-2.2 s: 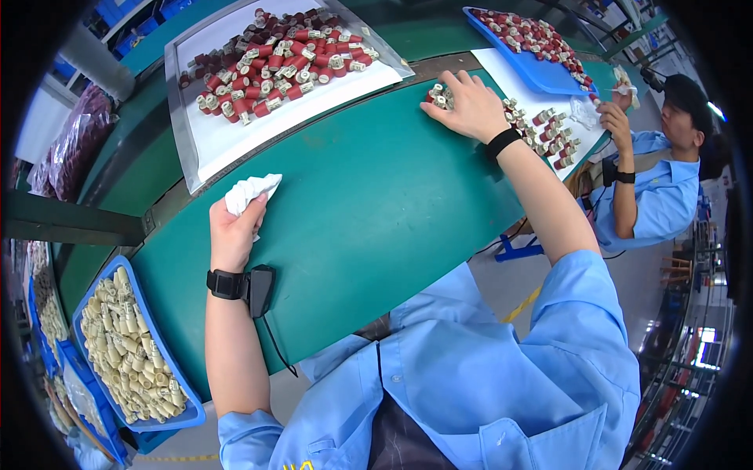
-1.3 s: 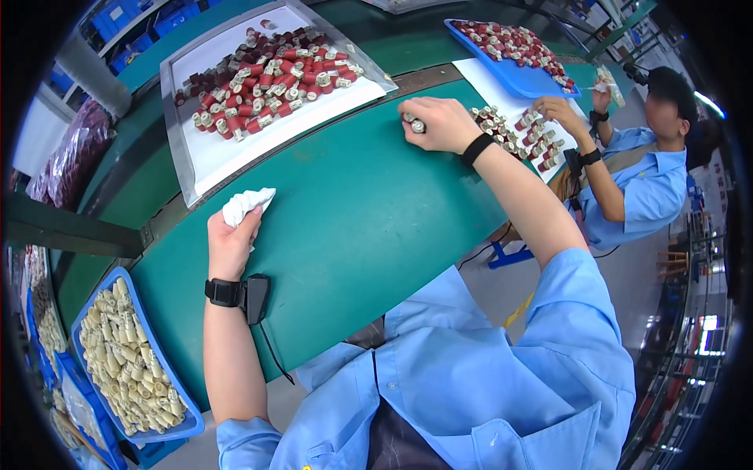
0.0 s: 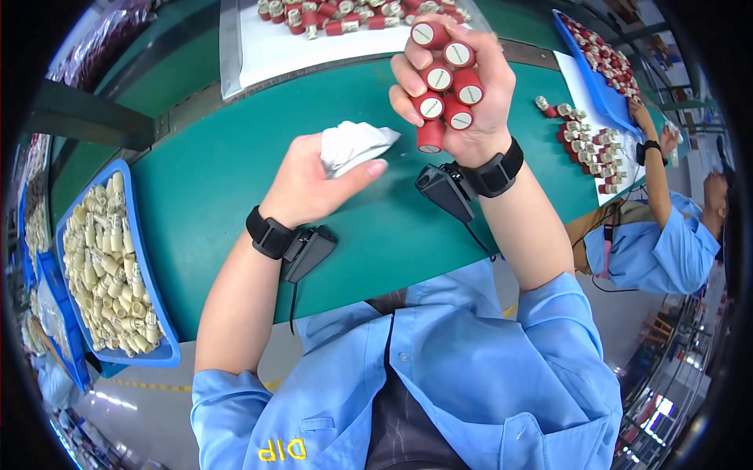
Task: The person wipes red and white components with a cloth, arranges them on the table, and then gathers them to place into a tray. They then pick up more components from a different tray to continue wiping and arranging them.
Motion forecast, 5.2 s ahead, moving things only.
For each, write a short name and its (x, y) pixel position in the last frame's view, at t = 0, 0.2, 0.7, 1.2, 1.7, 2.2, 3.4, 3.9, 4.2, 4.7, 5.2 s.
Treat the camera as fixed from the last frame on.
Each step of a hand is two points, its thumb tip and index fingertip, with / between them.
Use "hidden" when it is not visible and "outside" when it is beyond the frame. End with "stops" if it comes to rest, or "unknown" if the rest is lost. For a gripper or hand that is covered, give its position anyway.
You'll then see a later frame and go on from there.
white cloth: (355, 146) (369, 143) (357, 153) (369, 163) (344, 152) (294, 116) (254, 104) (277, 99) (275, 96) (273, 108) (249, 103)
bunch of red and white components: (444, 82) (446, 94) (444, 124) (438, 133) (440, 127) (441, 119) (445, 95) outside hidden hidden hidden
left hand: (377, 169)/(379, 143) (382, 177)/(388, 148) (368, 187)/(373, 157) (394, 200)/(394, 165) (370, 185)/(366, 154) (306, 137)/(301, 115) (263, 113)/(268, 102) (290, 105)/(294, 96) (288, 100)/(293, 89) (286, 112)/(291, 99) (261, 108)/(265, 100)
right hand: (466, 23)/(429, 34) (469, 42)/(432, 60) (462, 35)/(434, 63) (461, 37)/(424, 59) (471, 41)/(428, 48) (461, 41)/(427, 45) (449, 40)/(422, 52) outside outside (538, 7)/outside (554, 176)/(546, 168)

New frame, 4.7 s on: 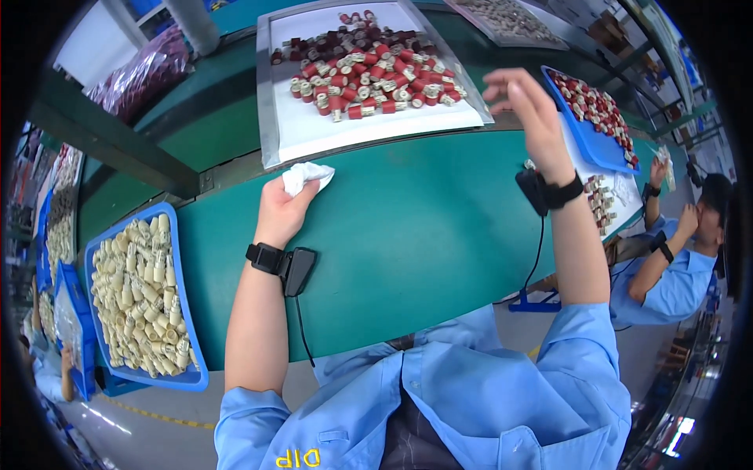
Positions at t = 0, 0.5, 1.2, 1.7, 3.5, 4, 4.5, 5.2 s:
white cloth: (307, 177) (287, 170) (288, 172) (290, 175) (297, 174) (295, 175) (296, 175) (310, 175)
bunch of red and white components: (567, 196) (567, 196) (567, 196) (559, 185) (561, 180) (569, 184) (556, 195) (477, 113)
left hand: (318, 182)/(322, 171) (297, 176)/(299, 168) (297, 174)/(299, 167) (300, 179)/(302, 170) (305, 180)/(309, 170) (305, 180)/(308, 170) (306, 179)/(309, 169) (319, 181)/(323, 172)
right hand: (514, 88)/(490, 82) (537, 228)/(531, 222) (556, 207)/(586, 182) (543, 189)/(572, 171) (550, 183)/(564, 166) (556, 188)/(573, 170) (568, 177)/(542, 181) (486, 76)/(456, 100)

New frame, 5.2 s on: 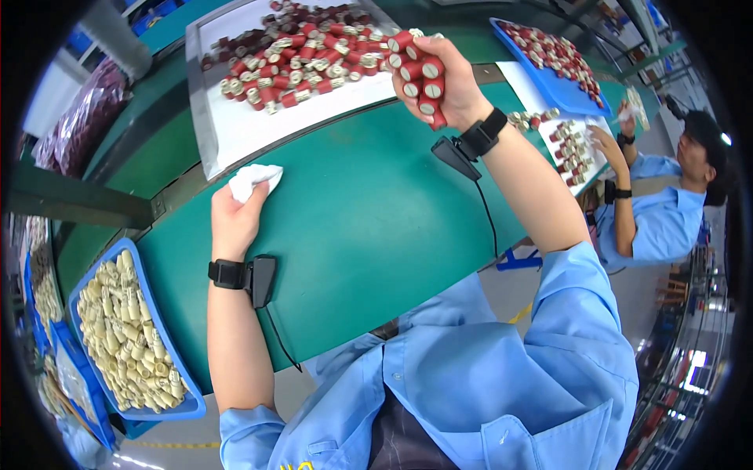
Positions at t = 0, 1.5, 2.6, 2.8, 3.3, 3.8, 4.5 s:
white cloth: (254, 180) (271, 173) (273, 171) (273, 172) (274, 171) (267, 178) (269, 178)
left hand: (265, 183)/(268, 173) (276, 179)/(280, 172) (279, 178)/(282, 173) (277, 178)/(280, 173) (280, 178)/(282, 172) (273, 183)/(281, 176) (273, 185)/(281, 178)
right hand: (422, 35)/(393, 67) (285, 33)/(290, 11) (298, 4)/outside (295, 8)/(287, 3) (316, 4)/outside (332, 51)/(312, 31) (330, 54)/(314, 38)

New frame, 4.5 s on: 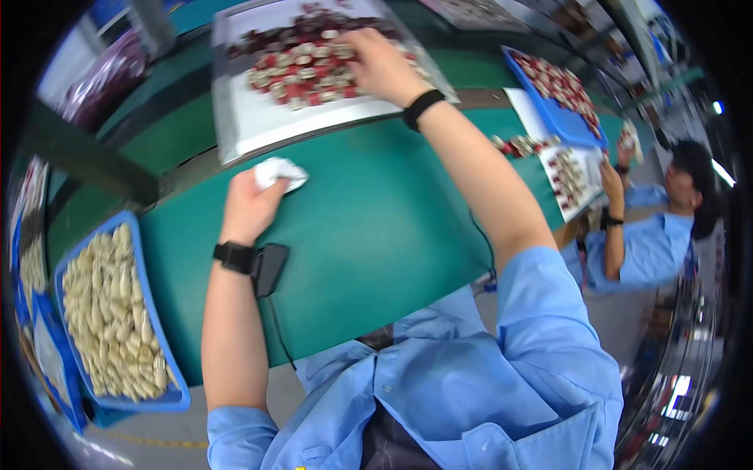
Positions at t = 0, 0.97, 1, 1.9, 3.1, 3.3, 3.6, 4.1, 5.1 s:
bunch of red and white components: (518, 146) (518, 146) (518, 146) (518, 146) (516, 147) (507, 144) (506, 145) (496, 147) (487, 128)
right hand: (351, 62)/(340, 44) (530, 149)/(537, 139) (530, 150)/(537, 140) (529, 163)/(539, 157) (507, 149)/(508, 124) (503, 144)/(503, 132) (505, 138)/(507, 134) (479, 141)/(495, 140) (479, 125)/(482, 120)

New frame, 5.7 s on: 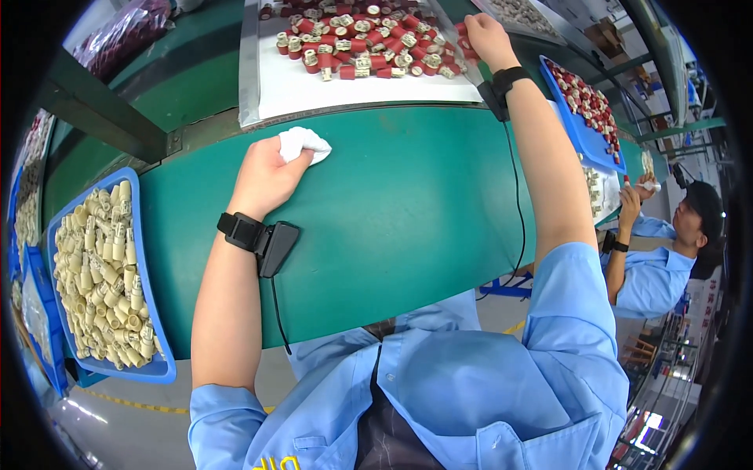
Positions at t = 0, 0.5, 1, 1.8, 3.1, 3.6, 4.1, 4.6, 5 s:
white cloth: (304, 145) (304, 143) (291, 147) (285, 145) (270, 144) (282, 146) (285, 148) stops
red and white component: hidden hidden (585, 223) (585, 223) (580, 223) (500, 158) stops
left hand: (309, 151)/(314, 144) (309, 151)/(316, 145) (301, 153)/(307, 147) (295, 150)/(300, 145) (278, 148)/(282, 142) (290, 150)/(294, 144) unknown
right hand: (466, 17)/(461, 24) (497, 41)/(478, 40) (495, 88)/(483, 90) (494, 88)/(487, 91) (592, 220)/(575, 219) (520, 147)/(496, 156) (509, 142)/(488, 156) (503, 144)/(492, 155) (505, 145)/(495, 153)

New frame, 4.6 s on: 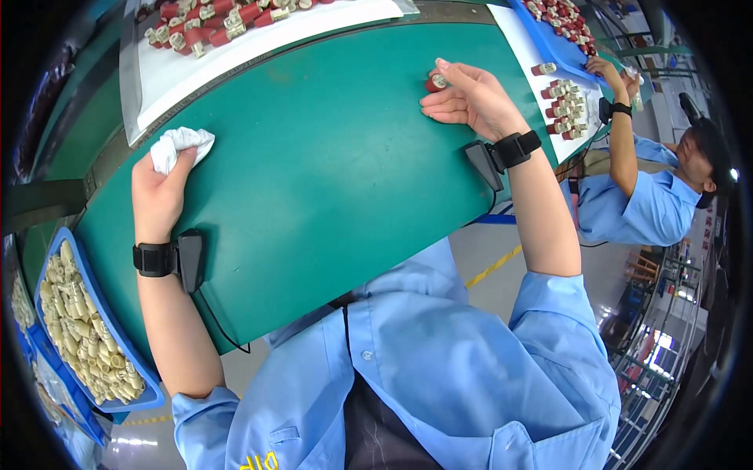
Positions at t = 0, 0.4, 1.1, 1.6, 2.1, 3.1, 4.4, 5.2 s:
red and white component: hidden hidden hidden (554, 126) (554, 128) (529, 116) (455, 84) (455, 84)
right hand: (442, 61)/(434, 77) (445, 61)/(438, 74) (465, 63)/(450, 81) (576, 127)/(556, 142) (563, 116)/(551, 134) (529, 103)/(521, 118) (464, 70)/(457, 85) (535, 71)/(520, 80)

